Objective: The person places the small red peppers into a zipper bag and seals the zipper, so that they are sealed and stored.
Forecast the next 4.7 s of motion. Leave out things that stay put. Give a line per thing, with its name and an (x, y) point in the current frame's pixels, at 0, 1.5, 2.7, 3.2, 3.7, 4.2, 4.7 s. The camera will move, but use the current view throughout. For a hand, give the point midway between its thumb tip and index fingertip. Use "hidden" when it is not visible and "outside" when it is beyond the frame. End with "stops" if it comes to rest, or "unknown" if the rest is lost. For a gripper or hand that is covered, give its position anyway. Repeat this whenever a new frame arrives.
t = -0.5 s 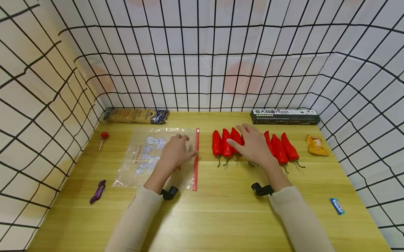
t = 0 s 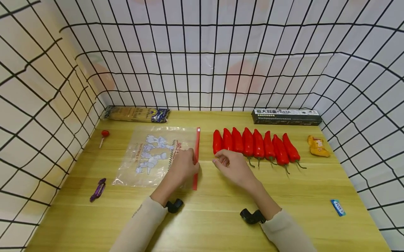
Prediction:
left hand: (200, 162) (196, 159) (182, 146) (182, 143) (180, 142) (181, 141) (185, 142)
right hand: (216, 159) (203, 165) (206, 166) (220, 146) (219, 149) (223, 141) (223, 147)

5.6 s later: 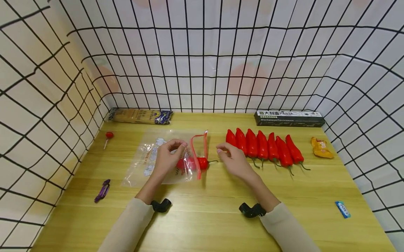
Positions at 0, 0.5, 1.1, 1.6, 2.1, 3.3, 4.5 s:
small red pepper: (194, 164) (194, 160) (182, 164) stops
small red pepper: (231, 139) (231, 139) (231, 139) (231, 139) (230, 143) (222, 146) (199, 154)
right hand: (218, 149) (217, 151) (205, 149) (229, 146) (227, 152) (232, 152) (226, 148)

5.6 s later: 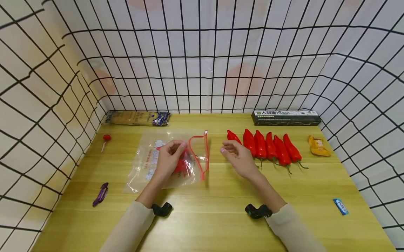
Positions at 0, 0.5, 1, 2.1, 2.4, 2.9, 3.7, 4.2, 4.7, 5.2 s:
small red pepper: (234, 138) (236, 143) (234, 143) (194, 156) (190, 155) (181, 156) (181, 156) hidden hidden hidden
right hand: (223, 147) (241, 147) (241, 151) (207, 155) (204, 151) (225, 145) (208, 150) (237, 147) (254, 147) (248, 150)

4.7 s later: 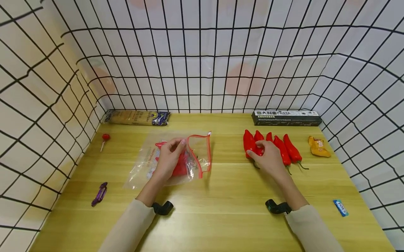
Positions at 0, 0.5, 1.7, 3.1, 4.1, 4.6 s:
small red pepper: (249, 144) (243, 145) (204, 154) (163, 146) stops
small red pepper: (259, 137) (259, 137) (259, 137) (259, 137) (259, 137) (260, 145)
right hand: (253, 147) (248, 151) (218, 153) (221, 146) (244, 144) (261, 147)

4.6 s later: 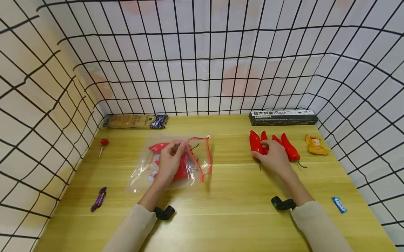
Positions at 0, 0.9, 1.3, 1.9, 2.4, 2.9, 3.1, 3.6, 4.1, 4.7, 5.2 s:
small red pepper: (256, 144) (239, 144) (207, 157) (194, 156) (188, 157) (188, 157) hidden hidden hidden hidden hidden
small red pepper: (264, 139) (264, 139) (264, 139) (264, 139) (264, 139) (264, 139) (264, 139) (264, 139) (264, 139) (263, 145) (253, 150)
right hand: (259, 147) (249, 150) (221, 158) (204, 154) (222, 147) (213, 151) (207, 151) (233, 150) (264, 147) (269, 150) (260, 154)

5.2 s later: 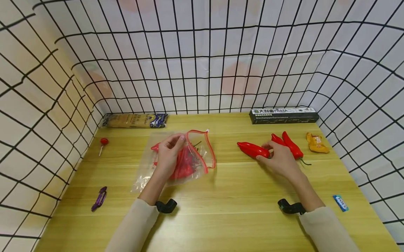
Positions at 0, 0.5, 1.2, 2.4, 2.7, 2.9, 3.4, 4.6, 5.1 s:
small red pepper: (254, 150) (220, 148) (200, 148) (185, 154) hidden hidden hidden hidden hidden
small red pepper: (277, 140) (277, 140) (277, 140) (277, 140) (277, 140) (277, 140) (280, 143) (243, 146) (209, 144)
right hand: (261, 152) (234, 147) (212, 148) (213, 142) (211, 144) (226, 145) (277, 146) (254, 149) (221, 145)

